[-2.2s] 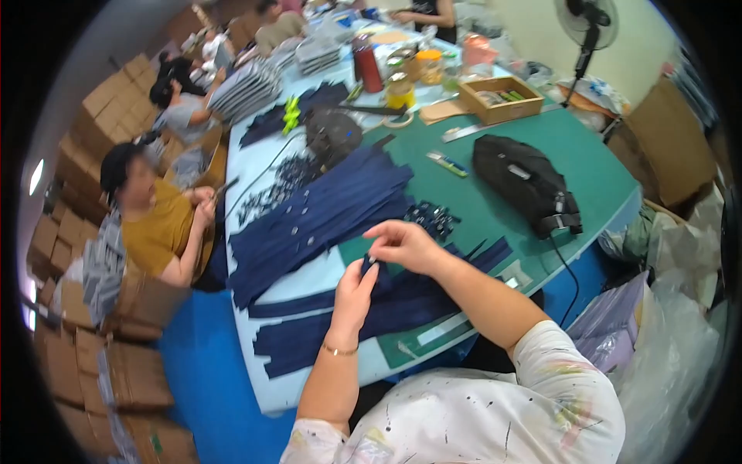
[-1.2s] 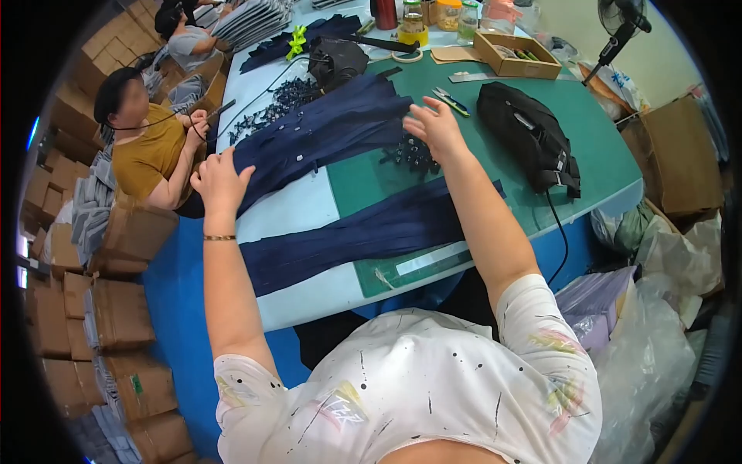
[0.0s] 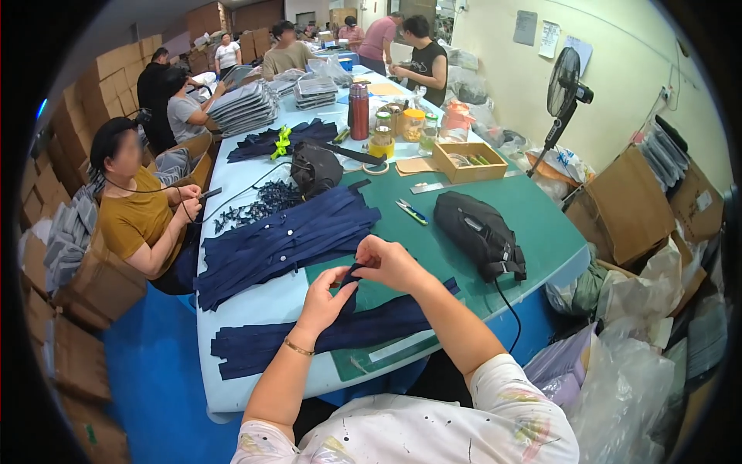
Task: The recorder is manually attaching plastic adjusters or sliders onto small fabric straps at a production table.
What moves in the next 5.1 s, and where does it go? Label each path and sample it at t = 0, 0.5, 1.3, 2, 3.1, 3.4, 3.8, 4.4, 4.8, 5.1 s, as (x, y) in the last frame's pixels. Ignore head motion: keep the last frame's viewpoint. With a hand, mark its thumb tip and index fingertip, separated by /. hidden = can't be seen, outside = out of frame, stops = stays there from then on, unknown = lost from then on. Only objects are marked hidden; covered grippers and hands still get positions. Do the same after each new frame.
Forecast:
navy zipper strap: (350, 288) (351, 296) (323, 303) (314, 302) (346, 300) (335, 295) (332, 306) stops
small zipper slider: hidden hidden hidden hidden hidden (373, 248) (346, 253) (345, 267) (337, 278) (338, 276)
left hand: (354, 282)/(349, 274) (347, 285)/(343, 279) (299, 265)/(307, 264) (293, 267)/(299, 266) (329, 280)/(332, 276) (314, 273)/(318, 268) (324, 278)/(331, 271) (326, 280)/(327, 276) (330, 285)/(332, 280) (331, 285)/(333, 280)
right hand: (359, 271)/(361, 258) (355, 280)/(351, 264) (372, 277)/(362, 269) outside (381, 263)/(382, 264) (377, 243)/(379, 246) (344, 259)/(338, 251) (348, 267)/(350, 260) (340, 282)/(337, 271) (341, 281)/(334, 271)

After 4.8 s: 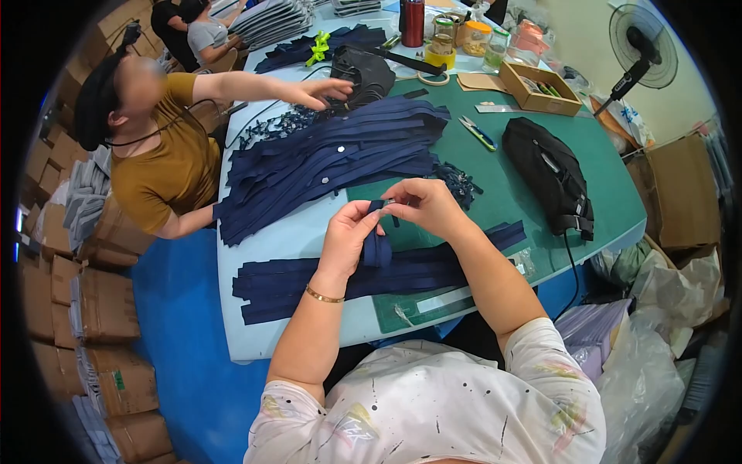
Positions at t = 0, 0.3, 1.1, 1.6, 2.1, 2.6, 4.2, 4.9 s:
small zipper slider: (386, 205) (388, 203) (389, 206) (390, 206) (370, 204) (357, 196) (372, 210) (373, 205)
left hand: (377, 214)/(379, 207) (378, 214)/(380, 207) (381, 217)/(381, 213) (383, 218)/(383, 212) (373, 213)/(367, 189) (360, 207)/(356, 186) (369, 217)/(375, 200) (372, 216)/(377, 198)
right hand: (390, 211)/(387, 197) (391, 210)/(383, 197) (393, 213)/(383, 198) (395, 215)/(385, 200) (385, 211)/(377, 175) (382, 200)/(370, 186) (383, 213)/(390, 205) (382, 211)/(388, 198)

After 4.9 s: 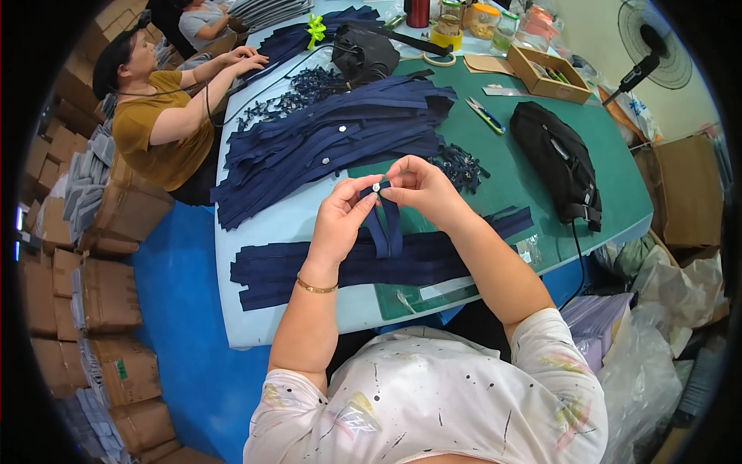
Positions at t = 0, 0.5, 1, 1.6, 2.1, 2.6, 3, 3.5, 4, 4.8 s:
left hand: (375, 198)/(380, 179) (378, 201)/(377, 185) (369, 195)/(365, 179) (380, 203)/(391, 203) (380, 197)/(389, 207) (383, 199)/(394, 204) stops
right hand: (385, 192)/(392, 180) (388, 192)/(384, 178) (387, 195)/(376, 181) (388, 191)/(377, 179) (391, 193)/(382, 179) (390, 188)/(386, 180) (388, 197)/(386, 193) (387, 204)/(388, 197) (389, 188)/(392, 180) (391, 193)/(394, 191)

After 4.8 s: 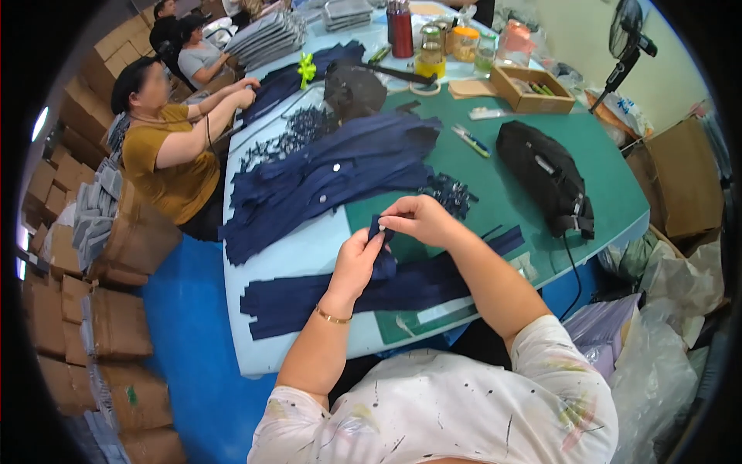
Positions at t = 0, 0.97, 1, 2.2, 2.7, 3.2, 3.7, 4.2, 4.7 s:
navy zipper strap: (384, 260) (397, 195) (396, 193) hidden hidden hidden hidden hidden hidden
navy zipper strap: hidden hidden hidden (421, 280) (388, 243) (401, 281) (394, 263) (373, 241) (380, 243)
left hand: (379, 236)/(386, 239) (352, 233)/(347, 231) (349, 233)/(344, 231) (403, 295)/(397, 287) (407, 243)/(402, 224) (403, 265)/(402, 255) (395, 239)/(398, 230) (370, 220)/(374, 216) (380, 216)/(382, 212)
right hand: (384, 228)/(387, 225) (462, 144)/(455, 148) (464, 144)/(457, 147) (453, 287)/(452, 271) (404, 234)/(413, 220) (417, 265)/(410, 254) (405, 234)/(398, 230) (422, 190)/(421, 191) (442, 179)/(443, 175)

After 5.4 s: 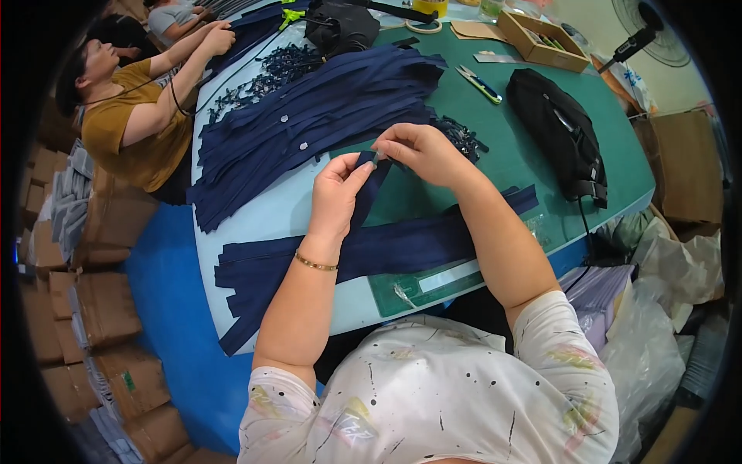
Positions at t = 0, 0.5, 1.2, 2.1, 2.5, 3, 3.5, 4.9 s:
navy zipper strap: (365, 200) (369, 201) (371, 193) (355, 186) (361, 198) (362, 201) (367, 196) (360, 205)
small zipper slider: (379, 155) (383, 155) (372, 155) (348, 148) (338, 144) (356, 152) (364, 160) (366, 159)
left hand: (369, 164)/(370, 155) (373, 168)/(374, 160) (371, 164)/(365, 140) (349, 159)/(346, 139) (337, 155)/(336, 134) (353, 162)/(355, 142) (358, 167)/(365, 150) (358, 161)/(356, 152)
right hand: (381, 147)/(379, 149) (386, 150)/(383, 150) (378, 149)/(372, 141) (375, 160)/(367, 144) (386, 129)/(383, 121) (366, 157)/(373, 147) (371, 162)/(382, 151) (376, 169)/(373, 151)

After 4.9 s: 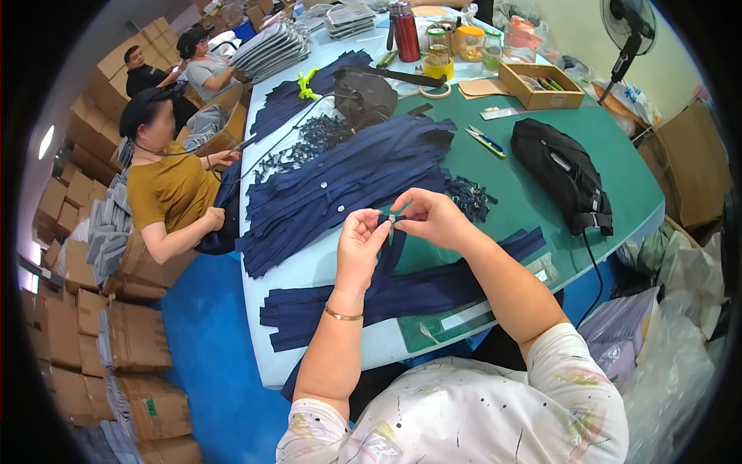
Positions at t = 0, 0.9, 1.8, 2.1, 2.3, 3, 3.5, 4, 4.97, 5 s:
navy zipper strap: (388, 258) (389, 258) (390, 254) (395, 257) (392, 254) (402, 250) (399, 253) (393, 254) (381, 255) (383, 254)
left hand: (385, 221)/(383, 213) (386, 227)/(388, 222) (389, 223)/(392, 224) (399, 229)/(403, 236) (395, 228)/(400, 236) (402, 233)/(403, 241) (400, 231)/(397, 248) (393, 231)/(396, 244) (388, 231)/(394, 231) (389, 231)/(395, 232)

